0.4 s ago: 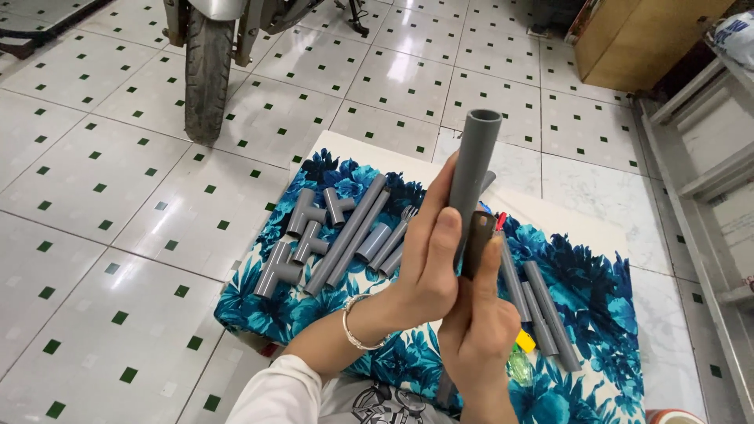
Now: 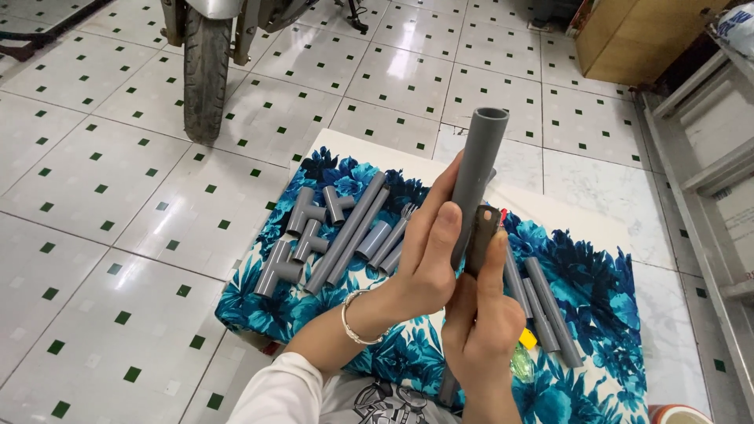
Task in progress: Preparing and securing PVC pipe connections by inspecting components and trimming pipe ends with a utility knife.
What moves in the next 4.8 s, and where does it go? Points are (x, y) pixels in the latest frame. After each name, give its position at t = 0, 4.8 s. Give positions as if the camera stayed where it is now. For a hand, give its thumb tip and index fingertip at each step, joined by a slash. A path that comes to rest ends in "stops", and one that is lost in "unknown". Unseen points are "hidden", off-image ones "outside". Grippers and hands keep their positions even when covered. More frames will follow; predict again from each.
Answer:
right hand: (461, 278)/(497, 233) (425, 410)/(435, 418)

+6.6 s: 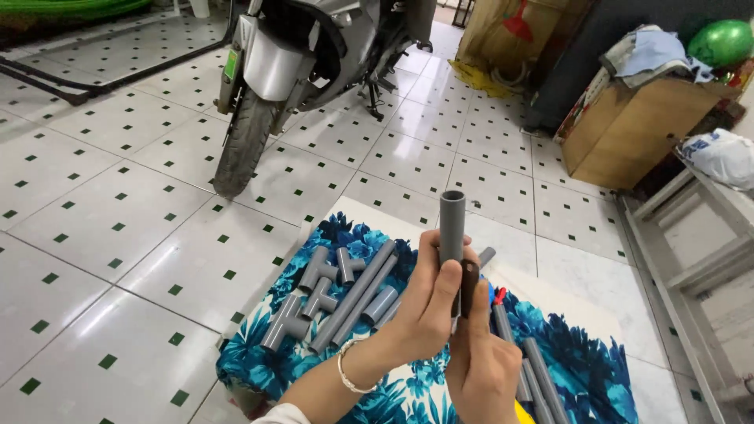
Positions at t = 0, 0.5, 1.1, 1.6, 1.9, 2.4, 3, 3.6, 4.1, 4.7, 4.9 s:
gray PVC pipe: (451, 243) (476, 228) (486, 220) (477, 214) (486, 219) (491, 224) (521, 236) (537, 237) (524, 234) (508, 233) (498, 225)
dark flat metal blade: (468, 291) (499, 273) (519, 276) (519, 276) (529, 277) (538, 280) (568, 279) (590, 282) (570, 279) (551, 279) (543, 280)
left hand: (461, 263)/(472, 240) (481, 256)/(495, 226) (485, 247)/(507, 217) (482, 240)/(506, 215) (490, 247)/(513, 222) (496, 252)/(518, 232) (522, 270)/(545, 244) (526, 272)/(555, 238) (523, 263)/(543, 240) (511, 257)/(534, 243) (503, 253)/(525, 237)
right hand: (461, 323)/(489, 277) (483, 306)/(515, 264) (510, 307)/(533, 264) (519, 309)/(536, 262) (524, 311)/(544, 265) (531, 315)/(552, 268) (548, 307)/(584, 267) (569, 311)/(602, 268) (557, 312)/(579, 267) (542, 309)/(566, 266) (543, 310)/(556, 266)

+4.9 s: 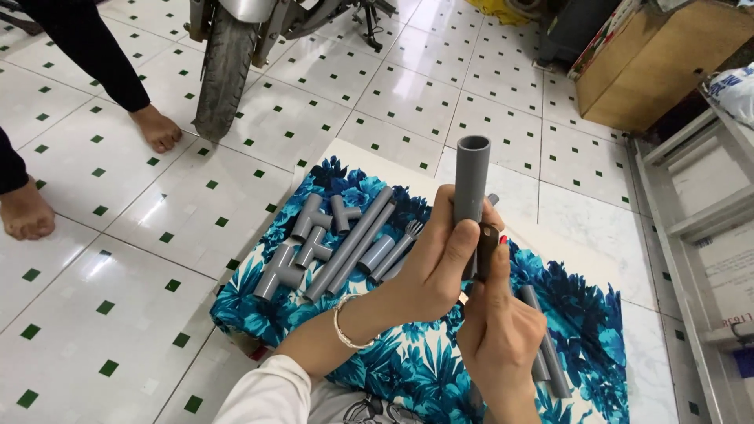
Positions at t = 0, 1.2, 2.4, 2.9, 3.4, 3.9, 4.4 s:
gray PVC pipe: (469, 200) (477, 205) (483, 203) (483, 208) (469, 202) (481, 207) (483, 196)
dark flat metal blade: (485, 256) (489, 265) (488, 271) (485, 274) (487, 270) (479, 267) (484, 260)
right hand: (479, 283)/(501, 243) (480, 301)/(505, 252) (484, 308)/(499, 250) (483, 311)/(492, 253) (479, 303)/(498, 252) (480, 312)/(487, 253) (480, 301)/(497, 246)

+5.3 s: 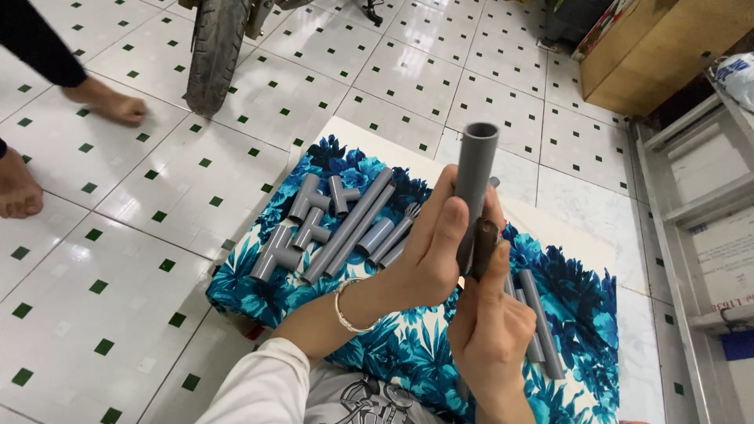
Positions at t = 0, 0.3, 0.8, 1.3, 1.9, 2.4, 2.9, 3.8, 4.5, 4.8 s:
gray PVC pipe: (470, 191) (466, 186) (460, 189) (467, 191) (460, 182) (466, 185) (481, 181) (488, 173) (478, 174) (468, 171)
left hand: (458, 205)/(490, 203) (453, 205)/(488, 205) (446, 202)/(479, 204) (455, 206)/(483, 208) (451, 199)/(482, 198) (456, 196)/(486, 201) (487, 206)/(501, 193) (513, 218)/(520, 182) (508, 215)/(514, 174) (503, 206)/(487, 194)
right hand: (469, 281)/(500, 241) (468, 277)/(499, 237) (466, 280)/(494, 242) (468, 276)/(502, 238) (468, 271)/(498, 232) (470, 271)/(498, 230) (474, 276)/(508, 224) (473, 265)/(512, 202) (472, 266)/(500, 204) (463, 271)/(491, 210)

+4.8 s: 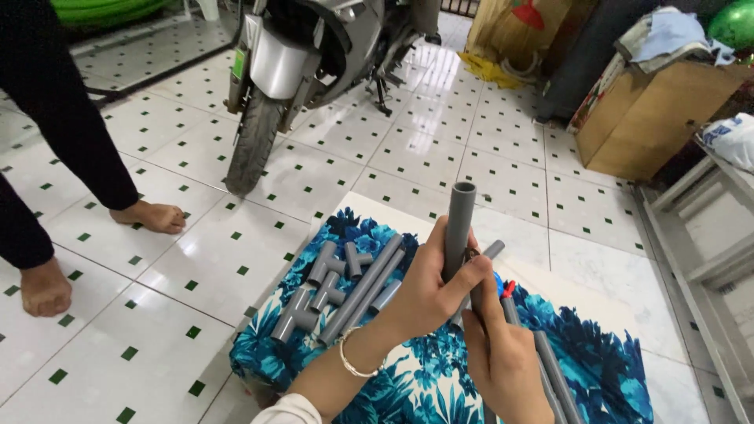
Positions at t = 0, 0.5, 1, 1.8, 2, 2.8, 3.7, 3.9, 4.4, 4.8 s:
gray PVC pipe: (456, 233) (462, 242) (475, 243) (449, 236) (449, 235) (458, 260) (436, 301) (436, 303) (441, 303) (446, 304)
dark flat metal blade: (476, 292) (480, 302) (493, 311) (478, 312) (478, 306) (485, 315) (461, 341) (461, 343) (463, 345) (467, 345)
left hand: (486, 260)/(475, 251) (484, 265)/(470, 260) (490, 273)/(483, 262) (477, 265)/(461, 256) (480, 266)/(462, 251) (479, 285)/(465, 275) (460, 327)/(443, 312) stops
right hand: (469, 325)/(486, 266) (477, 332)/(485, 280) (491, 330)/(495, 273) (479, 336)/(501, 274) (481, 330)/(472, 294) (494, 345)/(487, 304) (472, 359)/(465, 363) (472, 362)/(463, 363) (474, 360)/(467, 370) (480, 358)/(476, 375)

